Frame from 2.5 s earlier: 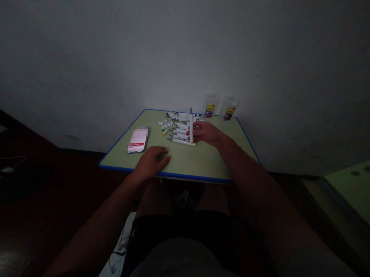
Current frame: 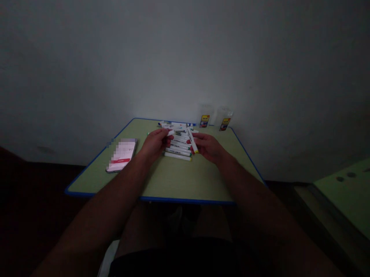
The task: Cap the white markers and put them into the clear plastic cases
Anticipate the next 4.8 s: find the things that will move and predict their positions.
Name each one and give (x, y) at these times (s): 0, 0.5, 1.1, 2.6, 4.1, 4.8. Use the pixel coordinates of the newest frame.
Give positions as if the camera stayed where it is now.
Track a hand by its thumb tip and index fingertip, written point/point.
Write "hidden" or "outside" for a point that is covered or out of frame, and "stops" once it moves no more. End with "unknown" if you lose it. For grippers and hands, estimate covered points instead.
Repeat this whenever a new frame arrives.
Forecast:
left hand: (170, 131)/(171, 132) (171, 132)/(172, 131) (173, 136)/(172, 132) (173, 138)/(173, 134) (170, 137)/(167, 131) (173, 140)/(171, 134)
right hand: (192, 141)/(189, 136) (193, 140)/(191, 127) (192, 140)/(193, 132) (192, 137)/(193, 131) (195, 140)/(194, 138) (192, 143)/(191, 142)

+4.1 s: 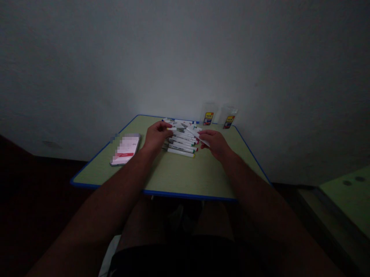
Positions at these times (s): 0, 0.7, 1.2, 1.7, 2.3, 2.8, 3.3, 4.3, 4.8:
white marker with pale yellow end: (198, 136) (192, 138) (195, 136) (193, 134) (196, 133) (196, 134) (196, 132) (207, 126) (204, 133)
white cap with pale yellow tip: (172, 129) (173, 132) (175, 132) (174, 132) (175, 132) (175, 134) (177, 132) (200, 143) (189, 140)
left hand: (173, 133)/(171, 127) (176, 136)/(175, 130) (177, 136)/(176, 131) (178, 136)/(175, 130) (179, 135)/(177, 131) (180, 136)/(177, 134) (181, 135)/(179, 131) (180, 133)/(179, 128) (185, 139)/(184, 133)

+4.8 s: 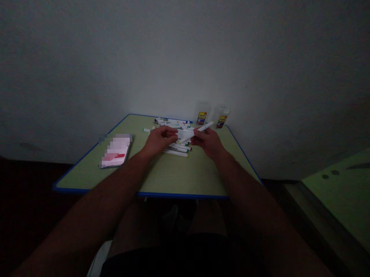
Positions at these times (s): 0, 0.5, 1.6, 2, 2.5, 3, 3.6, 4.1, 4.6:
white marker with pale yellow end: (197, 132) (192, 131) (196, 122) (234, 97) (225, 106) (215, 116) (214, 117) (214, 117) (217, 116)
white cap with pale yellow tip: (183, 140) (178, 135) (181, 127) (219, 100) (219, 113) (211, 125) (210, 126) (210, 125) hidden
left hand: (178, 139)/(177, 132) (175, 136)/(176, 134) stops
right hand: (191, 130)/(195, 131) (198, 126)/(199, 126) (212, 115)/(214, 115) (248, 92)/(252, 91) (233, 96)/(232, 95) (219, 107)/(220, 104) (219, 106)/(221, 106) (218, 108)/(219, 108) (217, 104)/(222, 105)

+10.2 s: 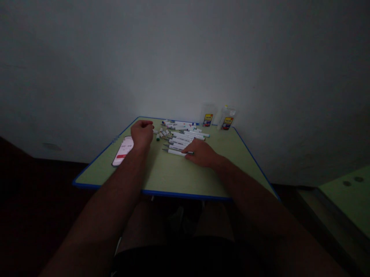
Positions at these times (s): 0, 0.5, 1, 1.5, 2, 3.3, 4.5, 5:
white marker with yellow end: (179, 153) (180, 155) (185, 144) (189, 138) (190, 139) (198, 140) stops
white cap with yellow tip: hidden hidden hidden hidden (161, 132) (169, 132) stops
right hand: (186, 156)/(182, 154) (183, 159)/(182, 154) (190, 149)/(187, 144) (194, 145)/(191, 140) (194, 145)/(191, 140) (196, 140)/(196, 139) (195, 140)/(192, 138) (193, 142)/(195, 138)

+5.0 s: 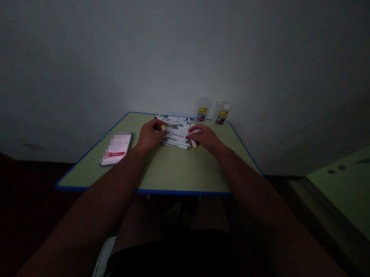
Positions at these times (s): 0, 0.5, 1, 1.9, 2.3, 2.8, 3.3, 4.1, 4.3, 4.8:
left hand: (166, 132)/(166, 125) (167, 132)/(166, 125) (167, 132)/(165, 126) (169, 131)/(161, 128) (169, 131)/(161, 128) (169, 131)/(161, 128) (169, 131)/(161, 128) (165, 124)/(161, 125) stops
right hand: (187, 137)/(189, 133) (186, 137)/(190, 131) (186, 138)/(189, 132) (186, 138)/(189, 132) (186, 138)/(189, 132) (186, 138)/(189, 132) (186, 138)/(188, 133) (185, 140)/(187, 136) (187, 141)/(186, 137) (186, 145)/(184, 141)

